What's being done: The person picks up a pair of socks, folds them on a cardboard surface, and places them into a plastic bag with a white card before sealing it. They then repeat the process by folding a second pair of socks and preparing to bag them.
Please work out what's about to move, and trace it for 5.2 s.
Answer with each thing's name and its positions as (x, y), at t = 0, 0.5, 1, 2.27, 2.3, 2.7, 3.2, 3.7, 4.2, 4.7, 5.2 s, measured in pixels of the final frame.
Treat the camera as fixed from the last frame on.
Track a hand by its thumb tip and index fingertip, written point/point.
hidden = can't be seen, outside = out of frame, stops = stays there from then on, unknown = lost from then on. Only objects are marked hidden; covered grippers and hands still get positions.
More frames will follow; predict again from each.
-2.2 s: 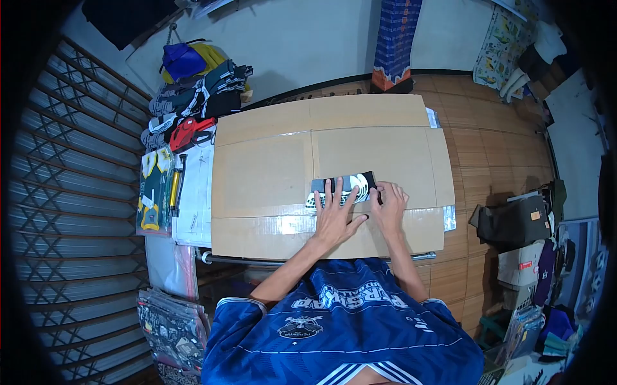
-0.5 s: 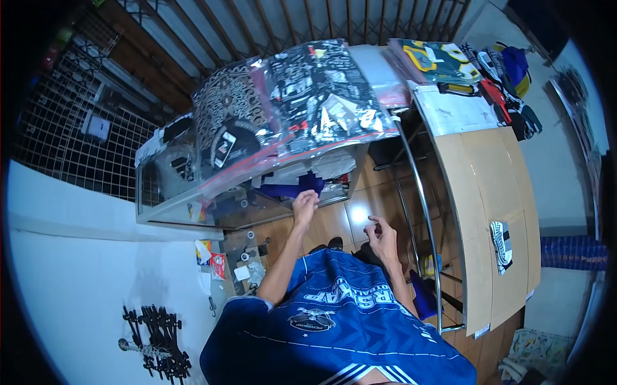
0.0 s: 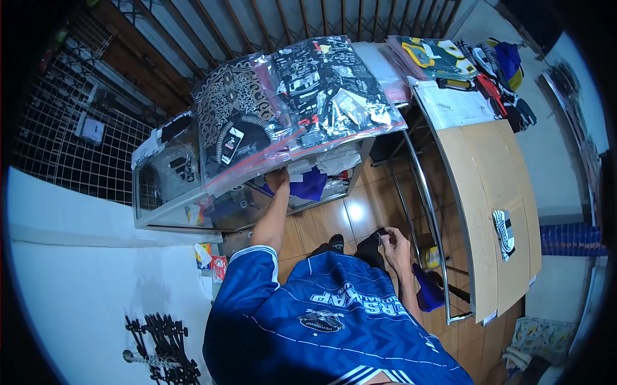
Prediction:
clear plastic bag with white header: hidden hidden (259, 190) (390, 216) (394, 216) (428, 226) (488, 213) (512, 192) (516, 190) stops
left hand: (285, 159)/(276, 158) (282, 160)/(274, 156) (278, 179)/(277, 176) (360, 205)/(360, 201) (362, 205)/(362, 202) (401, 218)/(403, 217) (475, 183)/(478, 179) (490, 219)/(497, 200) (494, 218)/(497, 208) (489, 217)/(499, 210) (495, 211)/(501, 208)
right hand: (384, 236)/(386, 229) (386, 240)/(389, 233) (368, 230)/(370, 223) (424, 236)/(422, 231) (427, 236)/(425, 232) (459, 246)/(455, 242) (512, 234)/(511, 229) (503, 247)/(513, 240) (509, 251)/(516, 249) (498, 251)/(505, 248) (499, 246)/(508, 236)

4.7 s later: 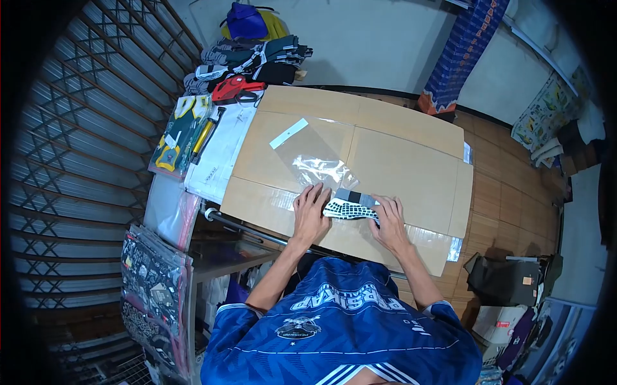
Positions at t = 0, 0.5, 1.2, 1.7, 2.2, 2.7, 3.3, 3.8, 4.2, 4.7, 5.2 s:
grey, black and white grip socks: (355, 206) (354, 195) (344, 192) (327, 183) (329, 185) (312, 172) (309, 168) (309, 169) (307, 166) (297, 159) (297, 161)
clear plastic bag with white header: (312, 162) (309, 161) (307, 159) (302, 159) stops
left hand: (325, 210)/(328, 191) (321, 202)/(325, 190) (314, 194)/(311, 190) (316, 197)/(310, 189) (316, 197)/(312, 193) (313, 195)/(310, 193) (312, 194)/(309, 192) (315, 182)/(309, 179) (312, 197)/(297, 182) (312, 197)/(297, 183) (302, 201)/(288, 187)
right hand: (372, 219)/(374, 210) (368, 213)/(365, 196) (351, 212)/(352, 196) (333, 203)/(337, 184) (347, 215)/(353, 200) (326, 197)/(332, 185) (329, 204)/(331, 192) (331, 204)/(331, 192) (330, 203)/(327, 190) (326, 198)/(317, 180) (341, 179)/(343, 176)

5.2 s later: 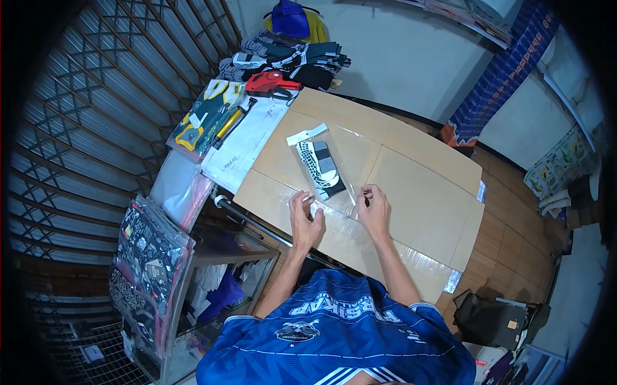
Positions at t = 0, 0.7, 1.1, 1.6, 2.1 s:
left hand: (319, 209)/(307, 192) (311, 199)/(309, 194) (311, 202)/(316, 200) (317, 209)/(318, 207) (318, 208)/(317, 209)
right hand: (361, 194)/(363, 192) (354, 188)/(352, 182) (357, 191)/(352, 191) (356, 202)/(357, 199) (357, 203)/(357, 197)

